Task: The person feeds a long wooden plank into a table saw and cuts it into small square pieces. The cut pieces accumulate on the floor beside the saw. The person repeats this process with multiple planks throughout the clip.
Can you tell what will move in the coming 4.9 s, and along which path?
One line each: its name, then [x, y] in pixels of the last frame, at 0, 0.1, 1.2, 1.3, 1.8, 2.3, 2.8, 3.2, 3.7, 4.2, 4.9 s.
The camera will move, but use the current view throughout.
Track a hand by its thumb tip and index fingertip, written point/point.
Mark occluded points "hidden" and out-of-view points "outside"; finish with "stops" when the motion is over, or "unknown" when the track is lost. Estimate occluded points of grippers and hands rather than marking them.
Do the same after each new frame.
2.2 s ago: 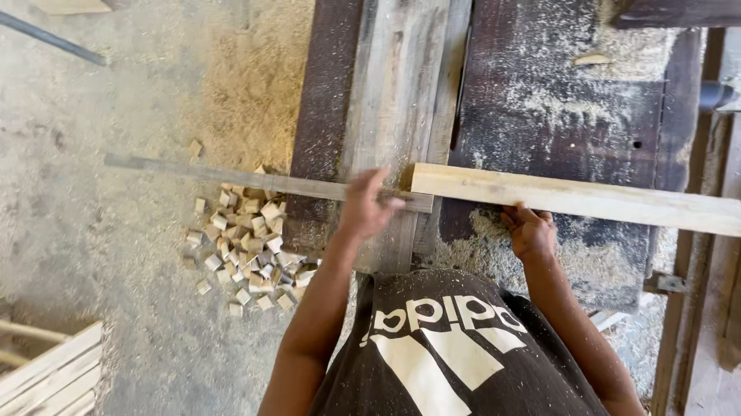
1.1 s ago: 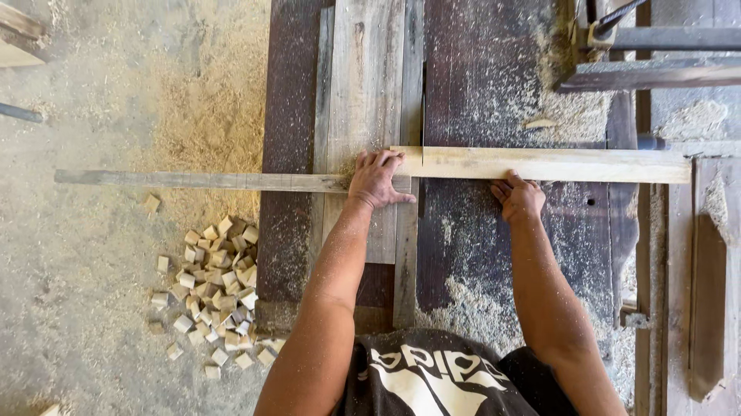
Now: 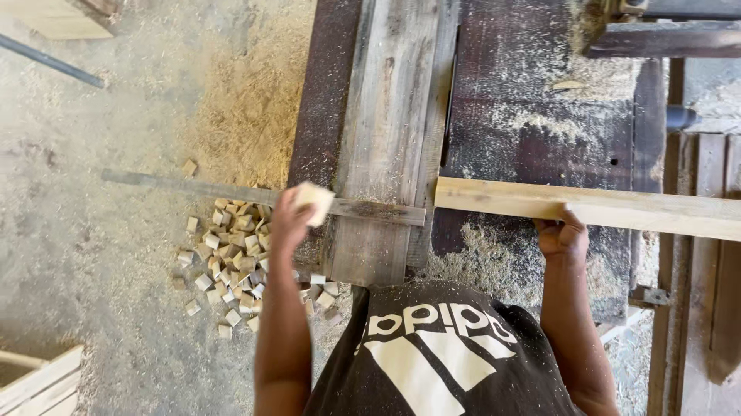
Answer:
pale wooden plank: [596, 206] [594, 208] [539, 200] [538, 192] [534, 150] [539, 114] [612, 206] [574, 210] [522, 211] [514, 197] [513, 130]
gray wooden sled with long fence: [384, 148] [384, 148] [385, 148] [384, 142] [381, 108] [387, 69] [381, 149] [382, 155] [382, 155] [378, 150] [385, 90]
small wooden block: [313, 203] [277, 225] hidden hidden hidden hidden hidden hidden hidden hidden hidden
small wooden block: hidden hidden hidden hidden hidden hidden [417, 189] [367, 190] hidden hidden hidden
left hand: [314, 210]/[302, 194] [279, 228]/[264, 215] [420, 231]/[414, 183] [421, 224]/[414, 176] [422, 189]/[415, 143] [423, 151]/[418, 108] [415, 205]/[409, 173] [363, 203]/[353, 181] [336, 208]/[325, 197] [417, 228]/[411, 182] [423, 166]/[416, 121]
right hand: [571, 205]/[572, 197] [569, 205]/[568, 197] [523, 207]/[520, 208] [522, 201]/[519, 201] [516, 161]/[519, 163] [521, 125]/[522, 126] [605, 215]/[606, 203] [567, 215]/[569, 208] [518, 216]/[520, 209] [515, 205]/[511, 204] [515, 142]/[509, 145]

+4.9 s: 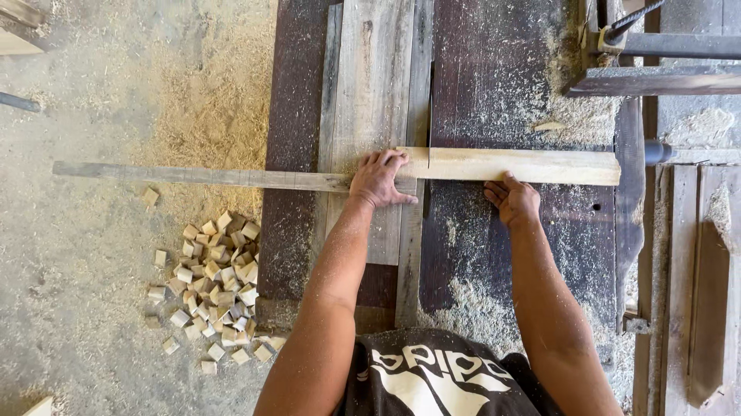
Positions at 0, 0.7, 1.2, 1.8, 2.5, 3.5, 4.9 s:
pale wooden plank: [508, 165] [587, 269] [510, 241] [490, 249] [487, 198] [555, 258] [467, 224]
gray wooden sled with long fence: [369, 125] [368, 197] [364, 204] [365, 201] [367, 159] [368, 208] [365, 189]
small wooden block: hidden [408, 238] [263, 294] hidden hidden hidden hidden
left hand: [415, 209]/[405, 157] [409, 255]/[398, 215] [264, 297]/[241, 277] [410, 290]/[399, 235] [411, 242]/[398, 191] [408, 251]/[398, 220] [411, 272]/[400, 218]
right hand: [509, 173]/[503, 175] [626, 265]/[622, 247] [553, 246]/[543, 232] [521, 250]/[515, 245] [510, 208]/[510, 207] [557, 265]/[566, 253] [522, 234]/[525, 229]

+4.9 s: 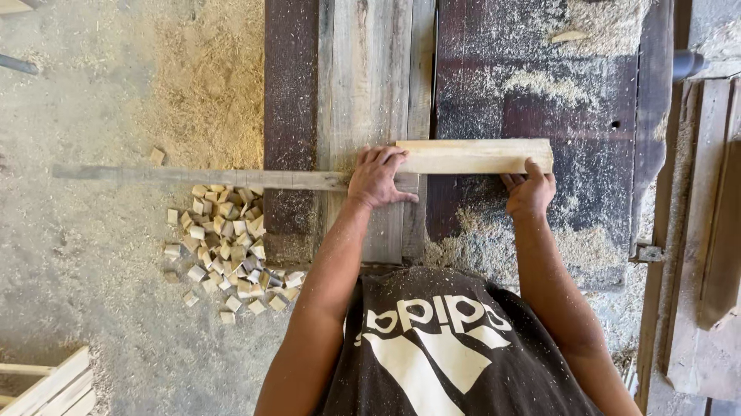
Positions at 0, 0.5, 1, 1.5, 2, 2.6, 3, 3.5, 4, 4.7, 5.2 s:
pale wooden plank: [474, 156] [475, 111] [520, 109] [500, 167] [454, 170] [454, 172] [452, 136] [476, 109] [487, 182] [433, 192] [434, 178]
gray wooden sled with long fence: [365, 121] [365, 73] [369, 70] [362, 142] [362, 142] [366, 136] [366, 98] [368, 66] [366, 145] stops
small wooden block: hidden hidden [417, 110] [399, 165] hidden hidden hidden hidden hidden hidden hidden
small wooden block: hidden hidden hidden hidden hidden hidden hidden [414, 103] [409, 179] hidden hidden
left hand: [417, 208]/[403, 155] [418, 164]/[406, 108] [422, 158]/[410, 104] [401, 172]/[385, 152] [299, 219]/[276, 206] [414, 223]/[400, 170] [415, 187]/[402, 134] [420, 151]/[402, 100] [402, 188]/[393, 171] [410, 239]/[395, 190] [417, 227]/[403, 172]
right hand: [532, 164]/[535, 160] [534, 121]/[531, 119] [565, 123]/[565, 117] [543, 181]/[542, 172] [489, 187]/[497, 177] [507, 183]/[506, 175] [504, 146]/[503, 140] [511, 118]/[512, 111] [525, 199]/[522, 191] [465, 199]/[464, 193] [471, 191]/[469, 182]

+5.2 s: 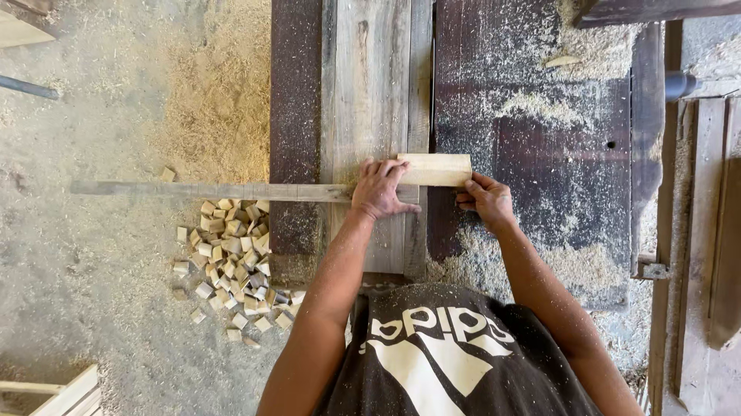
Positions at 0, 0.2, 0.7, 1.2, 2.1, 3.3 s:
pale wooden plank: [434, 170] [432, 153] [432, 122] [485, 154] [414, 183] [413, 139]
gray wooden sled with long fence: [367, 134] [366, 119] [366, 92] [365, 131] [366, 150] [368, 105]
left hand: [418, 216]/[403, 164] [418, 202]/[402, 146] [420, 170]/[402, 118] [419, 203]/[402, 159] [270, 248]/[242, 236] [413, 186]/[399, 136]
right hand: [470, 182]/[469, 175] [468, 166]/[465, 161] [469, 133]/[466, 135] [507, 168]/[503, 168] [432, 195]/[432, 198] [440, 221]/[438, 220]

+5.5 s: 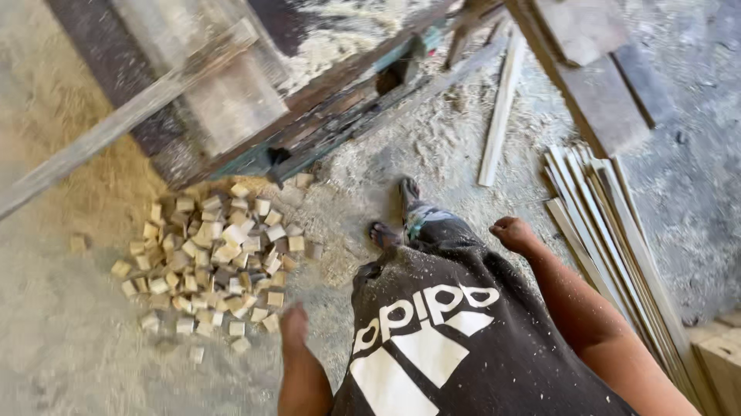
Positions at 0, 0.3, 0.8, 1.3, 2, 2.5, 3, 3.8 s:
long pale wooden slat: [502, 104] [502, 104] [502, 104] [502, 104] [510, 84] [472, 99] [332, 289] [307, 246]
left hand: [306, 295]/[304, 304] [369, 257]/[368, 259] [436, 185]/[430, 184] [450, 179]/[439, 166] [462, 141]/[443, 124] [396, 196]/[386, 196] [264, 330]/[269, 325] [265, 255]/[265, 253]
right hand: [491, 229]/[495, 229] [506, 223]/[507, 223] [506, 265]/[512, 270] [482, 268]/[503, 275] [495, 285]/[514, 291] [431, 277]/[443, 281] [399, 355]/[402, 357] [399, 375]/[401, 381]

